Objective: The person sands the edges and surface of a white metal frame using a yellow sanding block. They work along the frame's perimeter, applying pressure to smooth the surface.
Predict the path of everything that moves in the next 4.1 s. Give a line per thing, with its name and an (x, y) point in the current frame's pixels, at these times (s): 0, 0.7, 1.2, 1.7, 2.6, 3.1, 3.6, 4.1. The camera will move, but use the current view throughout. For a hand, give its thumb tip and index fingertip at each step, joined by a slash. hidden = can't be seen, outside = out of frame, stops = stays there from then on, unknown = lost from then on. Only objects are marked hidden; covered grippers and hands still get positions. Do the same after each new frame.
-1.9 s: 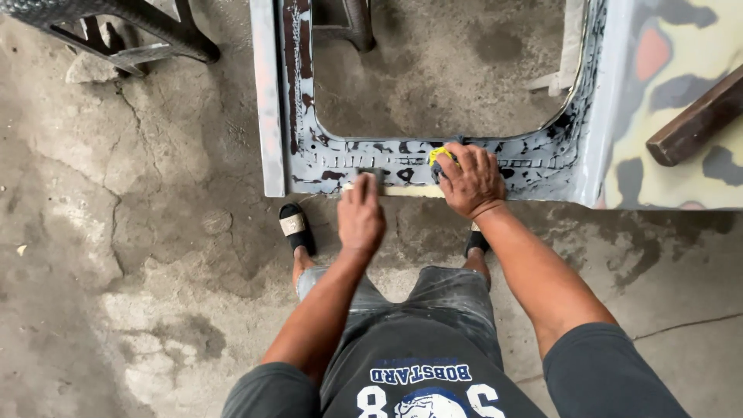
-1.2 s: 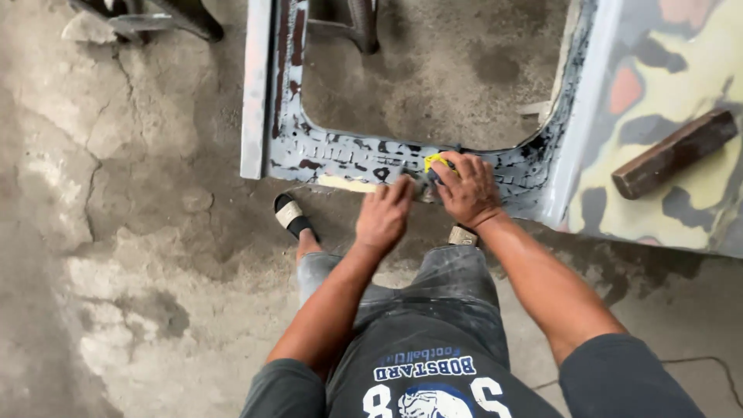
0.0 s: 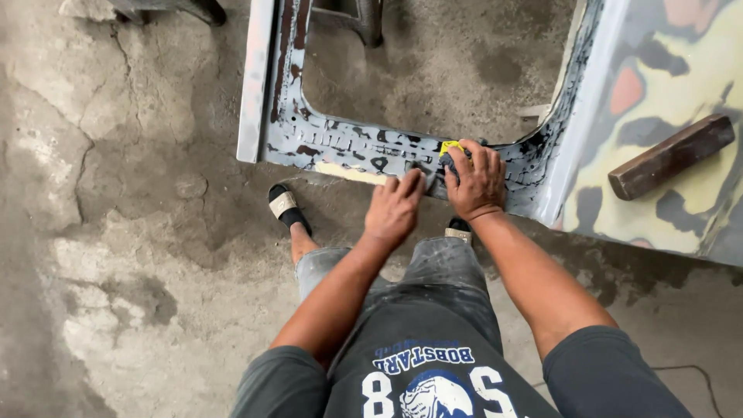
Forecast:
small dark sanding block: (418, 176) (414, 176) (405, 175) (349, 164) (324, 161) (390, 165) (445, 179) (459, 180)
yellow and gray sponge: (450, 156) (452, 155) (454, 154) (438, 150) (443, 165) (479, 164) (489, 161) (490, 158)
left hand: (400, 198)/(410, 173) (397, 195)/(408, 170) (394, 191)/(399, 179) (343, 189)/(347, 160) (333, 184)/(335, 157) (388, 191)/(394, 164) (438, 205)/(449, 179) (446, 203)/(453, 176)
right hand: (448, 170)/(450, 150) (449, 170)/(452, 148) (449, 170)/(452, 147) (434, 161)/(434, 142) (444, 183)/(439, 162) (468, 178)/(474, 157) (487, 172)/(496, 151) (485, 171)/(495, 150)

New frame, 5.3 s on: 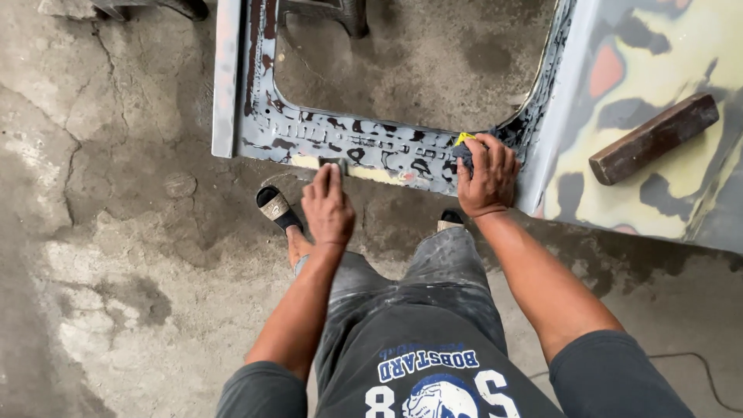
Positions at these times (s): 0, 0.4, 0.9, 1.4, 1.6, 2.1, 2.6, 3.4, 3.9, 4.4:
small dark sanding block: (332, 167) (326, 171) (294, 165) (297, 165) (404, 184) (412, 184) (415, 190) (304, 165) (322, 169) (330, 174)
yellow and gray sponge: (463, 147) (460, 151) (462, 150) (443, 148) stops
left hand: (345, 194)/(353, 166) (343, 198)/(352, 169) (312, 189)/(313, 163) (319, 191)/(320, 162) (388, 214)/(397, 183) (392, 211)/(408, 184) (389, 217)/(409, 191) (315, 198)/(314, 161) (326, 202)/(334, 169) (332, 203)/(338, 170)
right hand: (459, 162)/(468, 140) (459, 164)/(467, 143) (459, 165)/(466, 143) (439, 161)/(442, 141) stops

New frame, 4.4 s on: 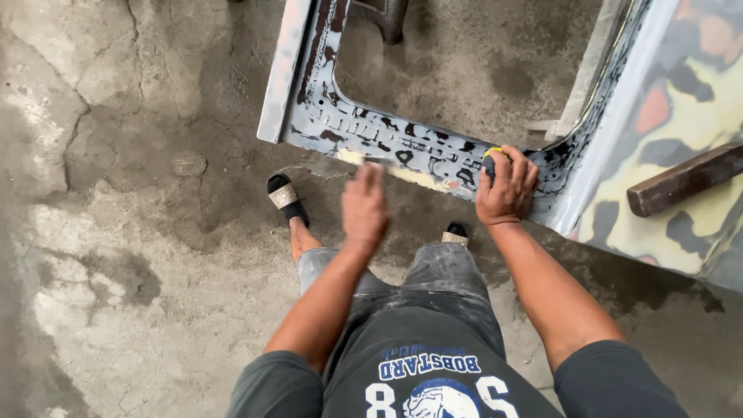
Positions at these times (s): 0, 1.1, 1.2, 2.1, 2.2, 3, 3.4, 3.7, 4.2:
small dark sanding block: (374, 168) (386, 167) (329, 150) (306, 136) (308, 139) (304, 121) (324, 133) (308, 123) (342, 149)
yellow and gray sponge: (490, 161) (470, 153) (429, 156) (406, 149) (407, 149) (407, 150) (411, 152) (407, 148) (407, 146)
left hand: (371, 198)/(384, 166) (359, 192)/(374, 163) (324, 181)/(331, 145) (314, 171)/(326, 141) (316, 177)/(323, 137) (310, 149)/(307, 118) (321, 159)/(323, 128) (320, 153)/(318, 121) (345, 184)/(352, 148)
right hand: (485, 170)/(493, 150) (461, 162)/(467, 146) (428, 164)/(430, 146) (401, 164)/(401, 142) stops

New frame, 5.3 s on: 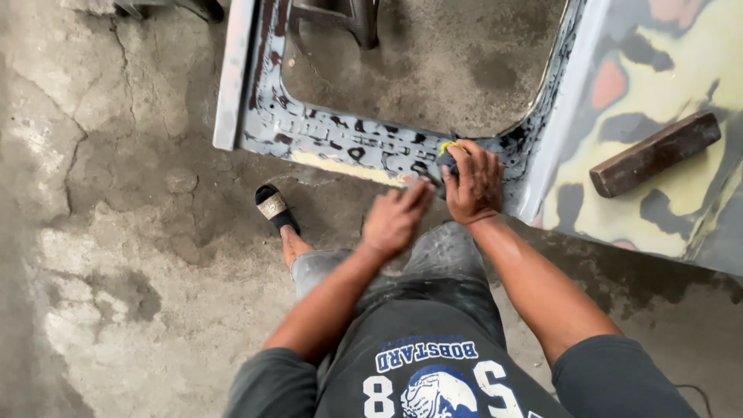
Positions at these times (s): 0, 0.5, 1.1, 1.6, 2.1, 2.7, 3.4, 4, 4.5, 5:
small dark sanding block: (424, 186) (421, 172) (324, 156) (449, 183) (451, 188) (393, 174) (447, 179) (480, 194) (392, 174) (281, 143)
yellow and gray sponge: (448, 157) (475, 161) (374, 171) (507, 165) (512, 172) (510, 168) (511, 166) (509, 167) (475, 159) (358, 128)
left hand: (401, 204)/(414, 179) (401, 204)/(415, 173) (325, 190)/(331, 154) (424, 210)/(446, 183) (429, 214)/(448, 186) (394, 207)/(409, 176) (433, 206)/(449, 179) (452, 217)/(473, 191) (371, 197)/(380, 164) (272, 173)/(278, 138)
right hand: (443, 169)/(448, 145) (473, 182)/(479, 158) (390, 181)/(379, 167) (503, 183)/(507, 160) (509, 180)/(518, 160) (507, 178)/(516, 159) (507, 179)/(516, 160) (506, 180)/(514, 158) (471, 164)/(480, 146) (356, 144)/(352, 121)

